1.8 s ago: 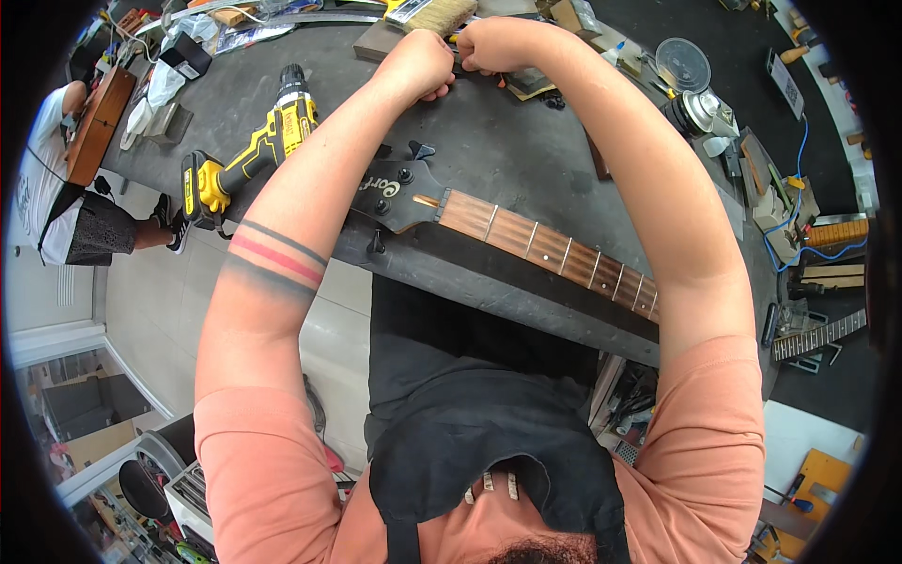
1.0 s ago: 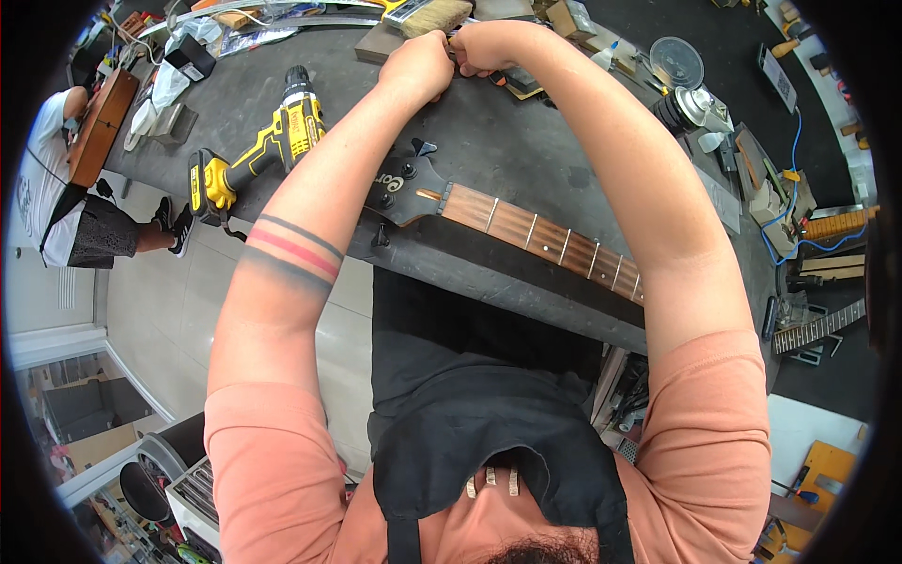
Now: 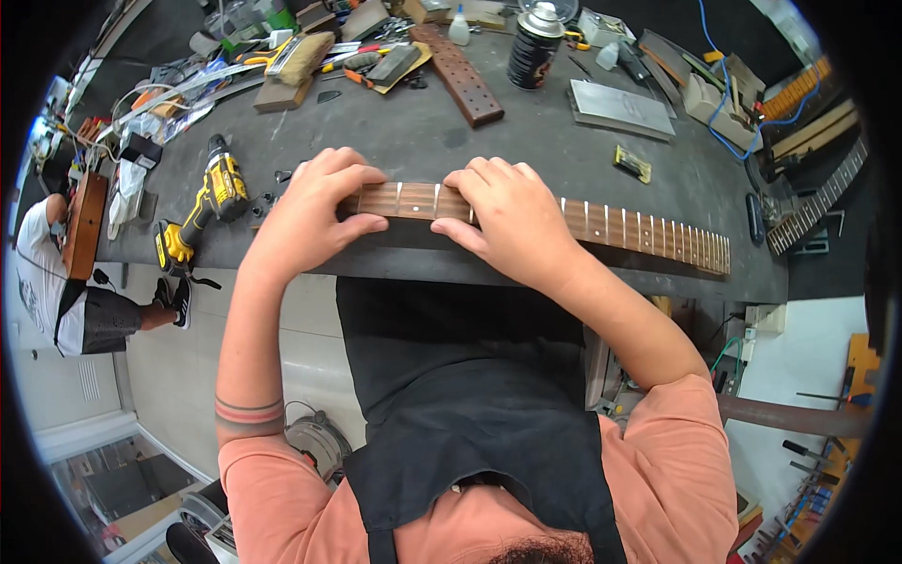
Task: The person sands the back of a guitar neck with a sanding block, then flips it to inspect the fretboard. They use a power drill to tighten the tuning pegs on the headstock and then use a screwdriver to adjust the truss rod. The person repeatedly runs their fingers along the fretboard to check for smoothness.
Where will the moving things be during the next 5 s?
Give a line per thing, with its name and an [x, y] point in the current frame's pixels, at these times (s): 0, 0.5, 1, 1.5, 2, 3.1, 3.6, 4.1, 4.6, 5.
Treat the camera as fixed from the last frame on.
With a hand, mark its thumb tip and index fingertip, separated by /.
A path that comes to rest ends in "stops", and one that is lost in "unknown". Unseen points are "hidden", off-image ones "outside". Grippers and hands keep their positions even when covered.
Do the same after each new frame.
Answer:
wooden guitar neck with black headstock: [543, 214] [536, 214] [523, 220] [530, 192] stops
left hand: [376, 227]/[380, 183] [381, 225]/[381, 182] [495, 231]/[495, 190] [491, 197]/[536, 176] [492, 183]/[536, 161] [524, 183]/[561, 168] [522, 182]/[563, 166] [521, 178]/[559, 164] [524, 185]/[564, 170] [532, 194]/[570, 178]
right hand: [443, 229]/[456, 190] [567, 240]/[581, 200] [614, 252]/[637, 212] [620, 219]/[640, 197] stops

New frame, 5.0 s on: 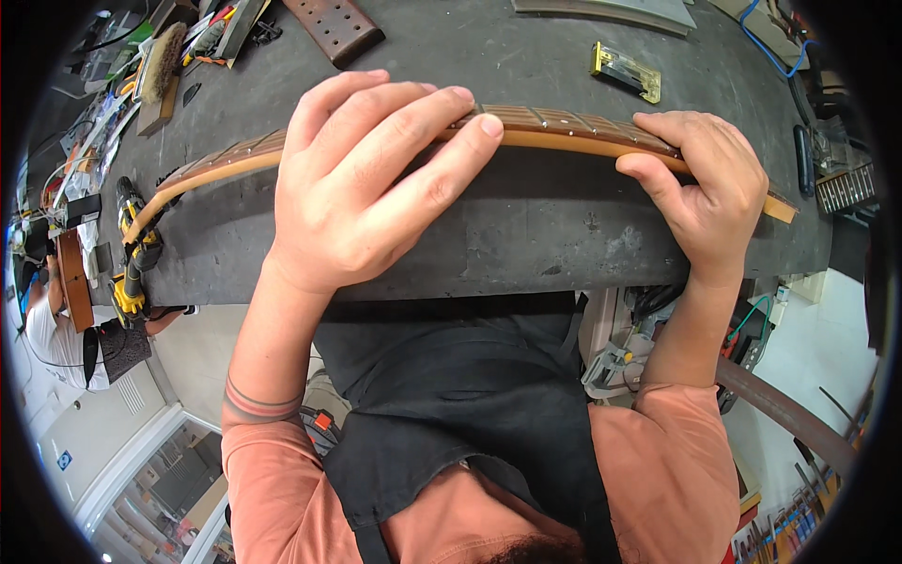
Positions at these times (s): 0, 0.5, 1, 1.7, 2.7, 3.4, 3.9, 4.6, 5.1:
wooden guitar neck with black headstock: [472, 124] [470, 189] [473, 198] [475, 196] [499, 195] [471, 214] [475, 212] [456, 163] [460, 159]
left hand: [433, 158]/[490, 123] [433, 231]/[452, 189] [444, 242]/[462, 159] [462, 237]/[475, 158] [500, 238]/[531, 170] [448, 266]/[449, 197] [450, 258]/[472, 170] [426, 190]/[450, 138] [430, 182]/[467, 134]
right hand: [606, 165]/[652, 127] [596, 229]/[644, 164] [594, 235]/[642, 168] [595, 231]/[642, 168] [593, 234]/[640, 169] [592, 254]/[637, 189] [592, 253]/[639, 185] [611, 216]/[643, 169] [607, 205]/[645, 169]

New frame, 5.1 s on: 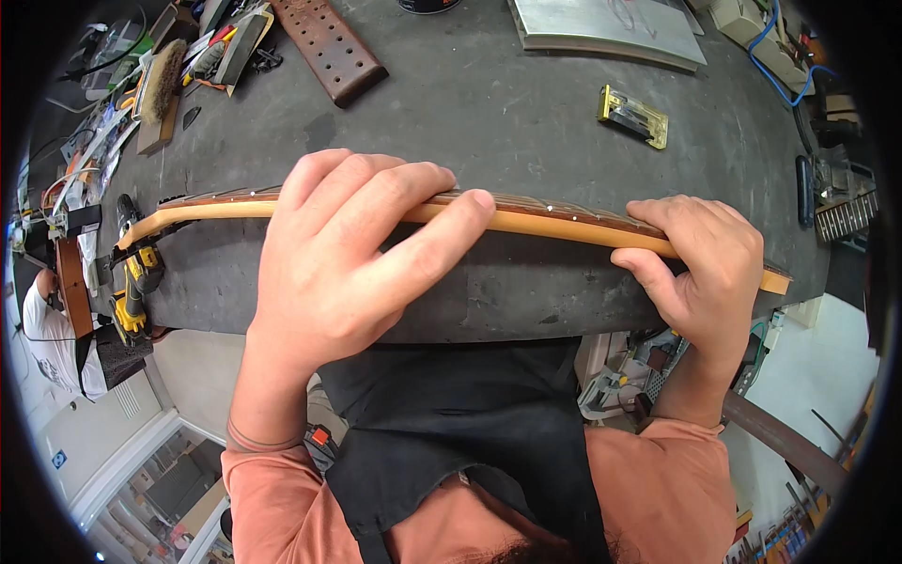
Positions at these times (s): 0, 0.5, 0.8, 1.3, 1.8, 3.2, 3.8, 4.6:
wooden guitar neck with black headstock: [462, 211] [463, 215] [460, 215] [432, 212] [416, 235] [444, 233] [425, 222] [383, 256]
left hand: [432, 234]/[471, 195] [443, 236]/[481, 199] [430, 236]/[458, 201] [408, 240]/[432, 202] [351, 260]/[324, 218] [375, 259]/[327, 214] [265, 272]/[245, 275] [202, 273]/[195, 263]
right hand: [606, 255]/[646, 219] [603, 259]/[645, 218] [603, 261]/[645, 218] [603, 261]/[642, 219] [489, 272]/[531, 215] [512, 270]/[518, 200] [534, 270]/[531, 201] [531, 271]/[536, 208]

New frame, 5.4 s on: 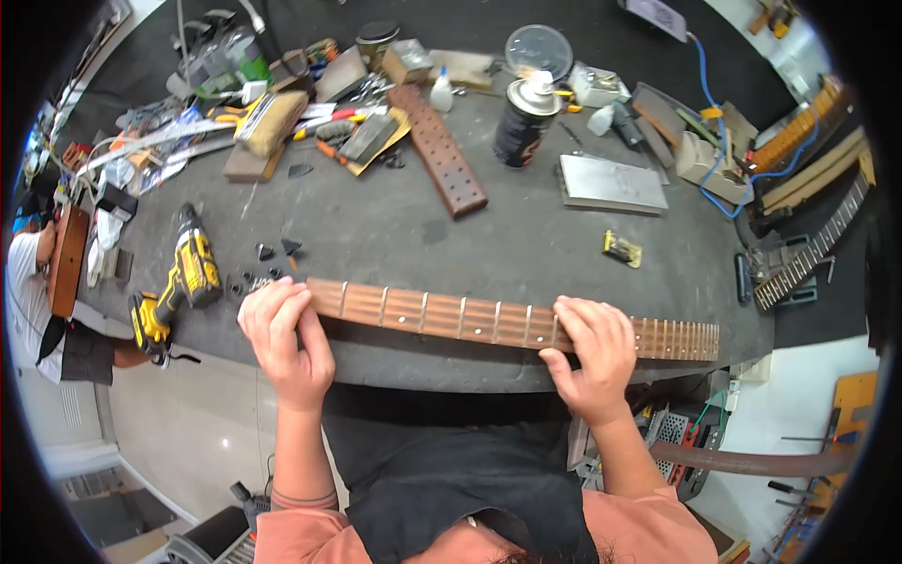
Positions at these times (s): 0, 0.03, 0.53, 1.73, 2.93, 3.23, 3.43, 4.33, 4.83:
wooden guitar neck with black headstock: [496, 321] [500, 320] [489, 317] [491, 316] [495, 310] [495, 313] [497, 314] [505, 322] [514, 317]
left hand: [299, 303]/[304, 291] [301, 303]/[305, 291] [307, 301]/[310, 291] [318, 298]/[318, 290] [341, 293]/[335, 279] [345, 296]/[339, 282] [348, 297]/[343, 284] [355, 307]/[351, 290] [334, 306]/[332, 290]
right hand: [543, 347]/[563, 304] [542, 347]/[562, 304] [536, 345]/[554, 303] [540, 341]/[555, 303] [549, 346]/[552, 304] [548, 343]/[552, 305] [556, 347]/[560, 311] outside unknown

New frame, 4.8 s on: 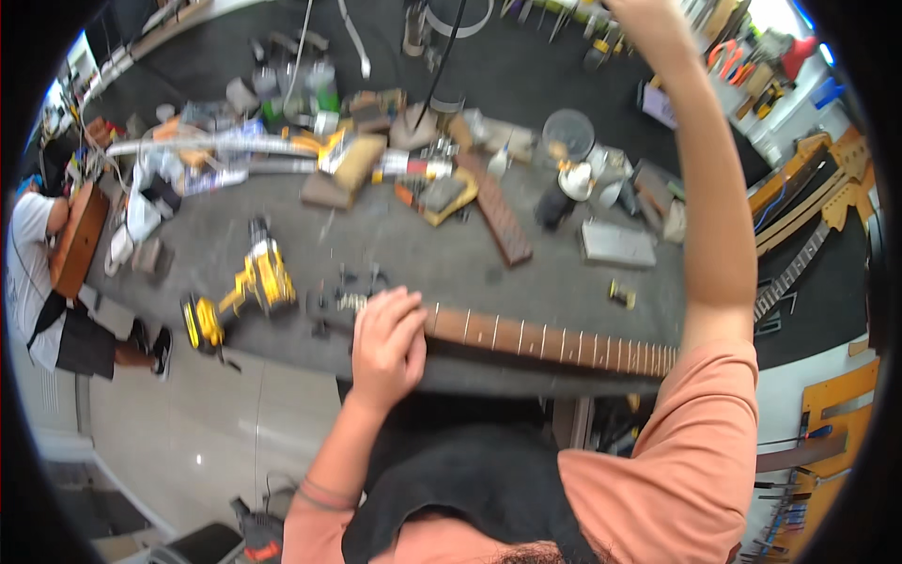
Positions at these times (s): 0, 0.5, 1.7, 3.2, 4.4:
wooden guitar neck with black headstock: [543, 341] [532, 346] [539, 345] [547, 345] [573, 345]
thin screwdriver-like tool with dark green handle: [515, 48] [356, 354] [366, 356] [459, 343] [517, 340]
left hand: [403, 332]/[408, 319] [332, 349]/[361, 336] [347, 356]/[344, 324] [432, 356]/[426, 318] [488, 352]/[482, 316]
right hand: outside [425, 364]/[435, 342] [416, 337]/[419, 309] [575, 370]/[584, 338] [676, 356]/[680, 348]

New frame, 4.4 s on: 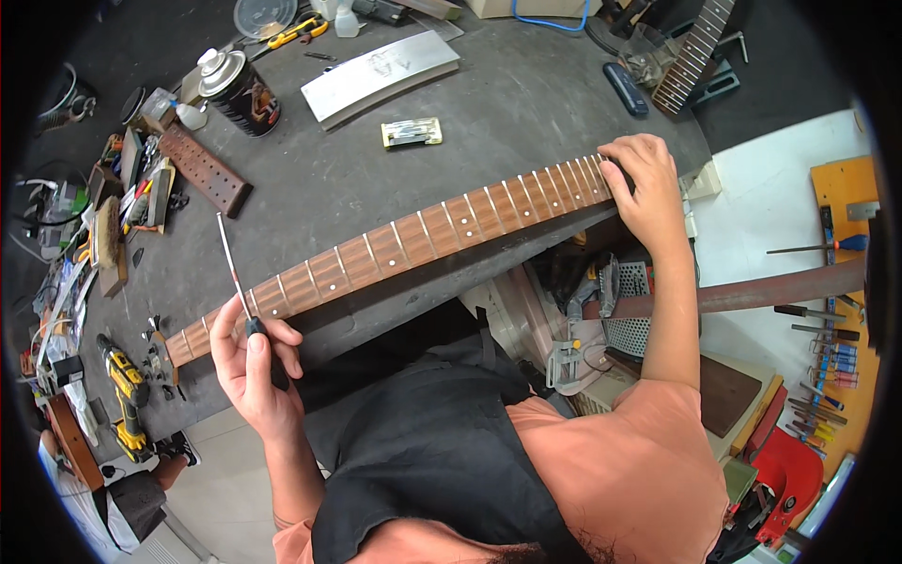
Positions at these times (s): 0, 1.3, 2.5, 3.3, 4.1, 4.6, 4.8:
wooden guitar neck with black headstock: [331, 272] [657, 2] [311, 316] [324, 300] [282, 307] [265, 319] [261, 325]
thin screwdriver-like tool with dark green handle: [249, 316] [351, 399] [128, 370] [129, 407] [141, 385] [151, 392] [157, 397]
left hand: [253, 335]/[236, 290] [383, 410]/[353, 407] [144, 358]/[148, 368] [136, 385]/[137, 391] [144, 396]/[134, 360] [152, 402]/[143, 364] [158, 406]/[146, 370]
right hand: [604, 167]/[608, 151] [493, 474]/[510, 346] [383, 271]/[367, 316] [328, 343]/[285, 296] [441, 286]/[426, 227] [378, 313]/[346, 265] [354, 324]/[319, 279]

